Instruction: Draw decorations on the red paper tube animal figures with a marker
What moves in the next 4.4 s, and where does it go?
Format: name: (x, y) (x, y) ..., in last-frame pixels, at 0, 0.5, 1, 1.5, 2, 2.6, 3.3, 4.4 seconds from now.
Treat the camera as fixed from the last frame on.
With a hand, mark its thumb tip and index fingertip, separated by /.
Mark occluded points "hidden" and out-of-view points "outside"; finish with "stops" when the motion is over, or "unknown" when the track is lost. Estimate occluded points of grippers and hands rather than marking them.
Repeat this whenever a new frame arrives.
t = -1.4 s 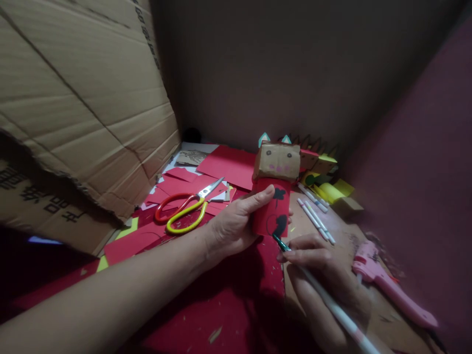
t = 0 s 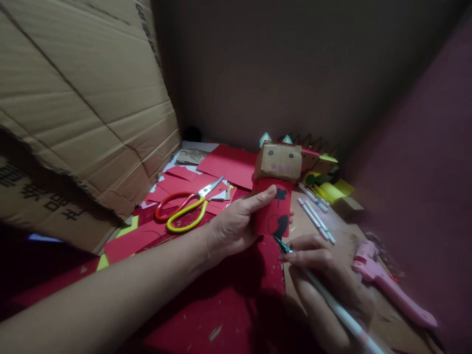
white marker with green tip: (329, 299) (329, 298) (324, 298) (326, 298) (327, 295) (335, 288) stops
right hand: (296, 263)/(288, 267) (296, 266)/(288, 267) (293, 268)/(286, 265) (293, 265)/(286, 265) (295, 262)/(288, 253) (299, 254)/(301, 254) stops

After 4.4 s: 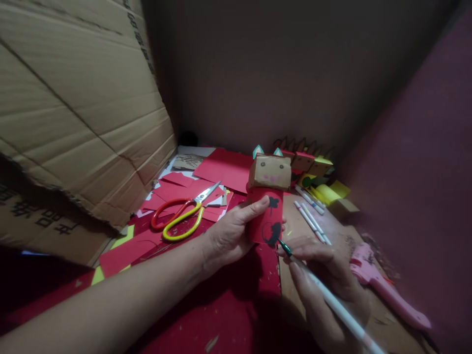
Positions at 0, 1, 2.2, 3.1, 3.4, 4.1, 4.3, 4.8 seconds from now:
white marker with green tip: (331, 299) (325, 285) (321, 291) (322, 294) stops
right hand: (292, 265)/(294, 264) (290, 250)/(290, 248) (286, 253)/(282, 252) (284, 259)/(280, 264) (284, 259)/(281, 261) (282, 261)/(277, 262) (285, 260)/(281, 265) (281, 259)/(277, 266)

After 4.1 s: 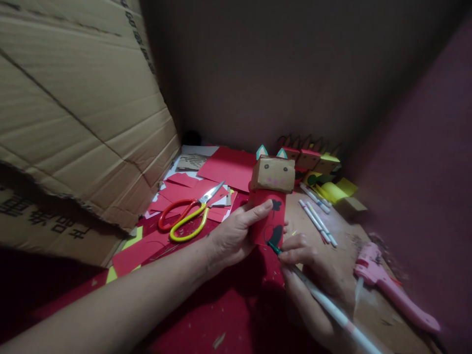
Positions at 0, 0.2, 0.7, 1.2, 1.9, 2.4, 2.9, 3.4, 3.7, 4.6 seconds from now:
right hand: (286, 264)/(281, 267) (289, 263)/(286, 269) (286, 262)/(282, 270) (288, 263)/(284, 268) (287, 264)/(283, 266) (291, 262)/(288, 263) (289, 263)/(285, 264) (289, 262)/(284, 263) (292, 257)/(288, 254) (287, 265)/(283, 268)

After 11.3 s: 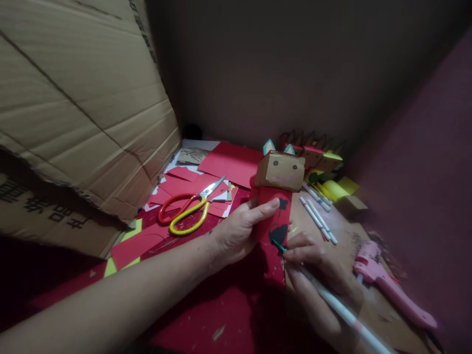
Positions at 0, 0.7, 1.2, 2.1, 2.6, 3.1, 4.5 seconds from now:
right hand: (290, 260)/(288, 265) (293, 254)/(291, 252) (291, 251)/(290, 247) (291, 252)/(288, 249) (293, 251)/(291, 252) (292, 252)/(290, 247) (287, 253)/(286, 249)

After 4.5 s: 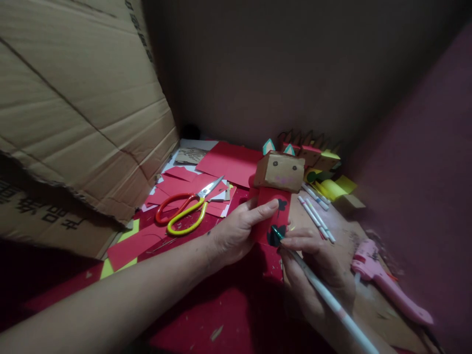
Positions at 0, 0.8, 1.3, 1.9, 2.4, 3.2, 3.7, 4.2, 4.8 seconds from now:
right hand: (285, 252)/(284, 249) (285, 253)/(282, 251) (284, 254)/(282, 250) (285, 253)/(283, 249) (286, 253)/(281, 251) (284, 259)/(280, 258) (288, 255)/(284, 254) (287, 256)/(283, 253) (291, 252)/(288, 251)

